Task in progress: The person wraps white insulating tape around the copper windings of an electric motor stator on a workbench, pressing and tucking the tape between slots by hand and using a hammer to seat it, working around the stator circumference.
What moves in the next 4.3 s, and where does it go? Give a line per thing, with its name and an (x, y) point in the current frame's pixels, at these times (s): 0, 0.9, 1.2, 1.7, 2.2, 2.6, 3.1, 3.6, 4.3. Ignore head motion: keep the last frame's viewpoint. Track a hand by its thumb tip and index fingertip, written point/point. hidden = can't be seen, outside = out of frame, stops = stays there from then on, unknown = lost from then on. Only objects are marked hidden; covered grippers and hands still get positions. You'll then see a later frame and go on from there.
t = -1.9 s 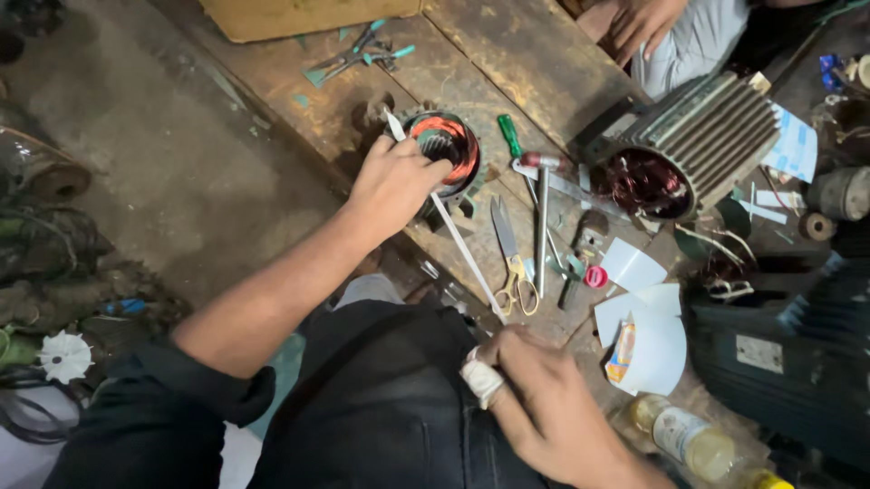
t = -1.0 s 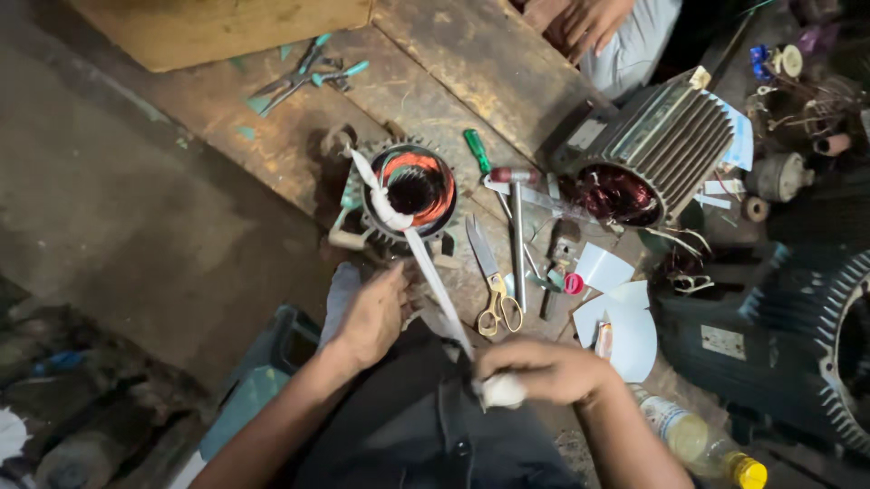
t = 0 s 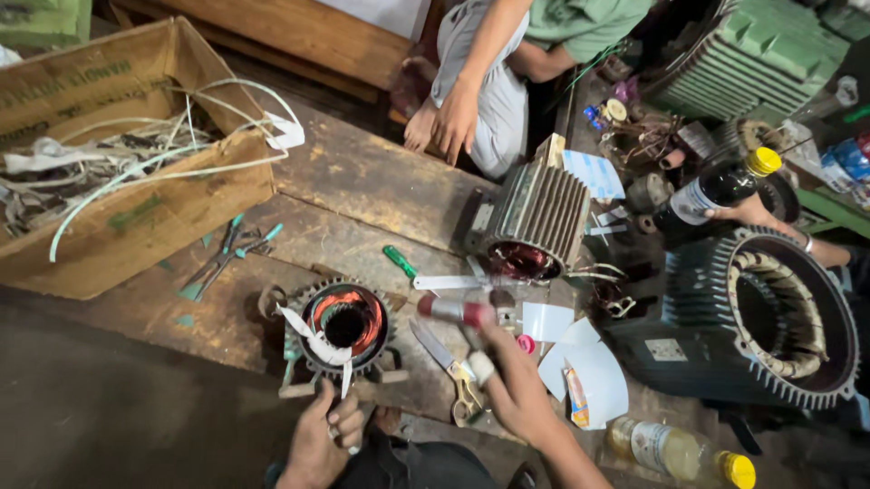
white insulating tape: (345, 378) (351, 381) (352, 382) (351, 384) (352, 386) (351, 388) (329, 388) (278, 367) (319, 391)
red-headed hammer with metal handle: (465, 319) (419, 360) (411, 363) (408, 341) (390, 325) (391, 304) (439, 289) (434, 300) (440, 314)
left hand: (327, 355)/(348, 391) (332, 372)/(344, 399) (336, 374)/(346, 396) (339, 374)/(345, 399) (337, 377)/(346, 397) (337, 384)/(350, 398) (271, 379)/(312, 411) (238, 315)/(253, 360) (310, 461)/(303, 457)
right hand: (478, 361)/(481, 316) (465, 408)/(427, 369) (446, 390)/(409, 367) (443, 373)/(411, 355) (427, 344)/(394, 315) (416, 348)/(382, 314) (458, 321)/(444, 277) (437, 320)/(431, 274) (340, 421)/(333, 429)

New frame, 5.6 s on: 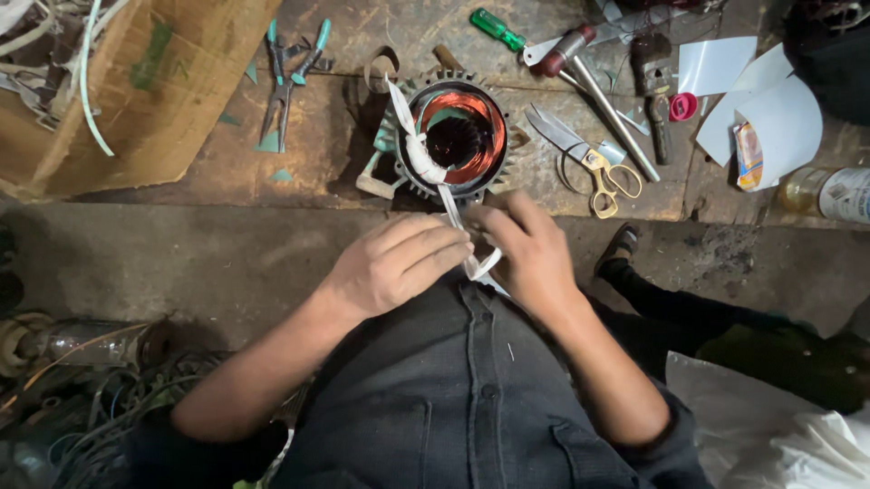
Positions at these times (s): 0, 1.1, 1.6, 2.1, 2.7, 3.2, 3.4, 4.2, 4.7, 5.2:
small motor stator with copper windings: (453, 137) (448, 132) (457, 139) (452, 139) (453, 139) (460, 143) (467, 146) (471, 155) (468, 156) (457, 147)
white insulating tape: (459, 228) (481, 175) (588, 189) (620, 290) (476, 213) (476, 207) (472, 200) (467, 197) (471, 206) (475, 237)
thin bent wire threading needle: hidden hidden hidden hidden (541, 103) (514, 144) (489, 168) (476, 155) (463, 146) (464, 144)
left hand: (441, 266)/(462, 243) (452, 192)/(450, 148) (452, 188)/(460, 173) (447, 183)/(460, 168) (451, 186)/(451, 181) (447, 186)/(463, 169) (455, 187)/(466, 173) (467, 195)/(455, 207) (466, 204)/(453, 217) (452, 231)/(455, 221)
right hand: (472, 254)/(473, 223) (483, 167)/(495, 145) unknown

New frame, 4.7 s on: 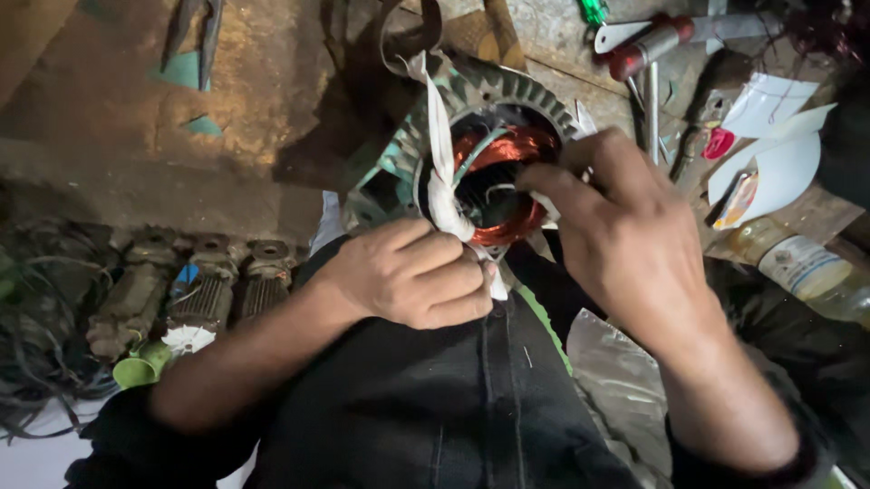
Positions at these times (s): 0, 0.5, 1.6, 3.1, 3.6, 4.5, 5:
small motor stator with copper windings: (489, 177) (485, 181) (464, 166) (488, 167) (491, 170) (478, 149) (486, 157)
white insulating tape: (489, 274) (482, 305) (477, 267) (515, 233) (491, 257) (501, 177) (496, 223)
left hand: (484, 270)/(464, 282) (455, 291)/(463, 281) (465, 243)/(477, 249) (501, 226)/(497, 209) (515, 230)/(512, 208) (478, 229)/(482, 214) (502, 229)/(485, 206)
right hand: (579, 206)/(532, 176) (566, 205)/(536, 182) (509, 198)/(485, 189) (541, 336)/(535, 316) (507, 327)/(516, 317) (524, 190)/(549, 172) (509, 234)/(510, 213)

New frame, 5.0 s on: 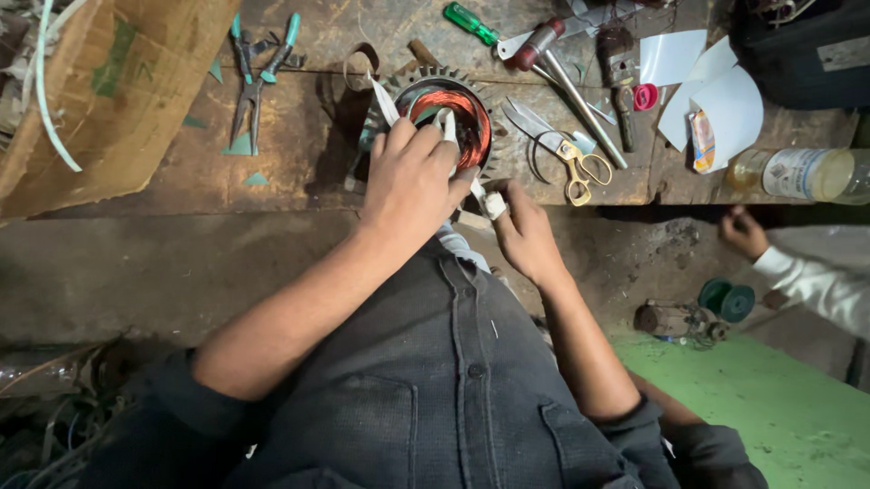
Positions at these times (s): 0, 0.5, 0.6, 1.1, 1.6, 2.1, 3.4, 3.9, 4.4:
small motor stator with copper windings: (440, 130) (437, 129) (438, 127) (440, 127) (436, 125) (436, 125) (456, 135) (459, 135) (441, 122)
white insulating tape: (473, 187) (468, 270) (464, 235) (473, 248) (481, 238) (466, 224) (476, 240) (474, 236) (440, 231)
red-headed hammer with metal handle: (555, 68) (555, 68) (555, 68) (555, 68) (555, 68) (549, 57) (471, 114) (456, 110) (564, 39)
left hand: (469, 177)/(449, 162) (475, 173)/(459, 153) (474, 174)/(464, 155) (473, 170)/(461, 154) (440, 194)/(457, 193) (397, 157)/(425, 188) (427, 189)/(446, 205) (427, 191)/(430, 200) (406, 165)/(413, 183)
right hand: (493, 203)/(491, 191) (498, 348)/(505, 336) (467, 344)/(470, 338) (493, 374)/(499, 363) (555, 328)/(551, 329) (558, 83)/(546, 27) (551, 127)/(501, 100) (530, 114)/(469, 92) (613, 108)/(573, 58)

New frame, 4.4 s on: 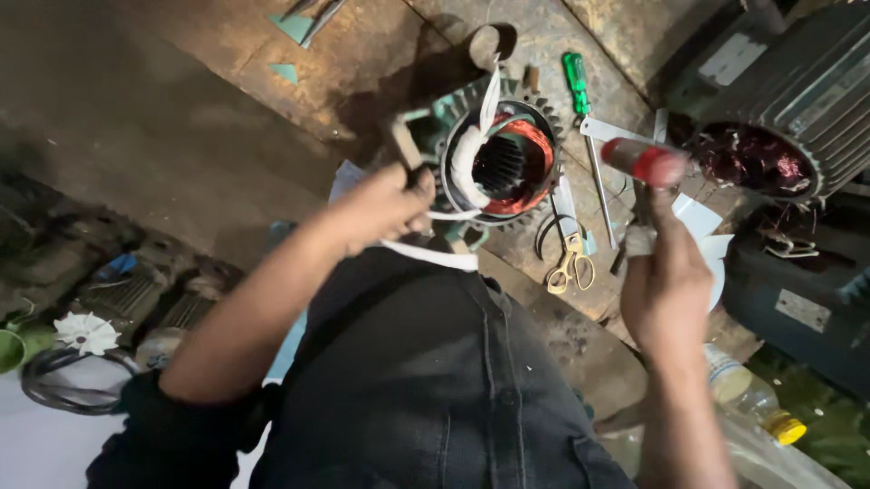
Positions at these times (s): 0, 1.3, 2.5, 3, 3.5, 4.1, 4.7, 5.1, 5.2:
white insulating tape: (432, 254) (485, 292) (471, 283) (476, 266) (520, 209) (602, 239) (483, 231) (482, 238) (505, 265)
red-headed hammer with metal handle: (648, 171) (591, 162) stops
thin bent wire threading needle: hidden hidden hidden hidden hidden hidden (613, 216) (626, 212) (630, 211)
left hand: (442, 175)/(435, 194) (437, 292)/(457, 270) (445, 240)/(465, 231) (447, 224)/(468, 206) (466, 199)/(483, 185) (463, 200)/(479, 195) (463, 201)/(483, 204) (464, 202)/(483, 200) (466, 203)/(485, 196)
right hand: (642, 251)/(645, 192) (488, 353)/(473, 341) (475, 255)/(488, 248) (490, 240)/(497, 225) (520, 274)/(520, 250) (489, 383)/(488, 383) (568, 281)/(588, 259) (625, 234)/(640, 210) (645, 267)/(644, 241)

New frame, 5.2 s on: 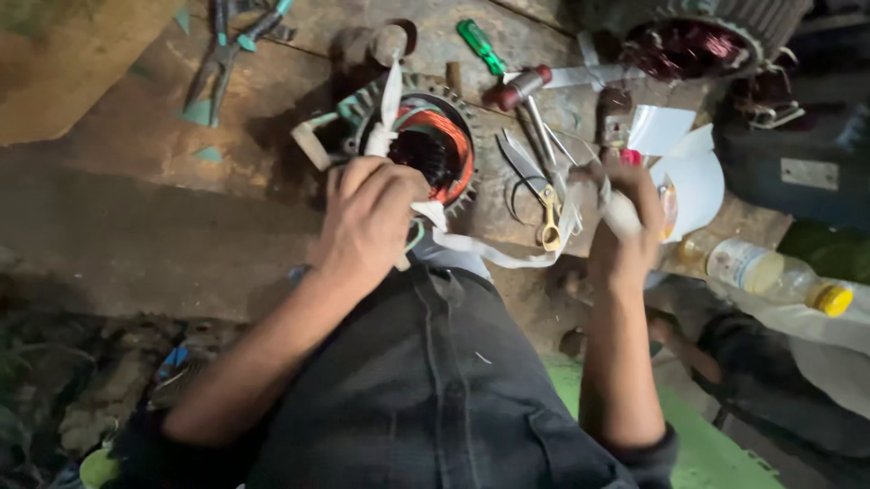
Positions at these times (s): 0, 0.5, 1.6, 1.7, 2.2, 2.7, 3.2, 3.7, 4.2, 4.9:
white insulating tape: (469, 246) (445, 226) (430, 217) (430, 217) (434, 209) (456, 181) (474, 169) (468, 195) (476, 186) (461, 180)
thin bent wire threading needle: (571, 147) (433, 184) (428, 178) (426, 167) (439, 128) (458, 128) (509, 173) (544, 203) (568, 224) (521, 214)
left hand: (409, 203)/(421, 191) (408, 216)/(426, 191) (430, 221)/(429, 214) (425, 219)/(427, 208) (402, 195)/(407, 177) (428, 183)/(411, 179) (426, 186)/(412, 178) (428, 184)/(412, 174) (435, 183)/(411, 174) (425, 179)/(401, 166)
right hand: (605, 196)/(596, 170) (483, 217)/(474, 193) (492, 172)/(454, 153) (470, 158)/(434, 142) (459, 189)/(443, 159) (465, 231)/(468, 208) (474, 309)/(469, 293) (518, 334)/(541, 312) (567, 227)/(586, 211) (517, 213)/(525, 196)

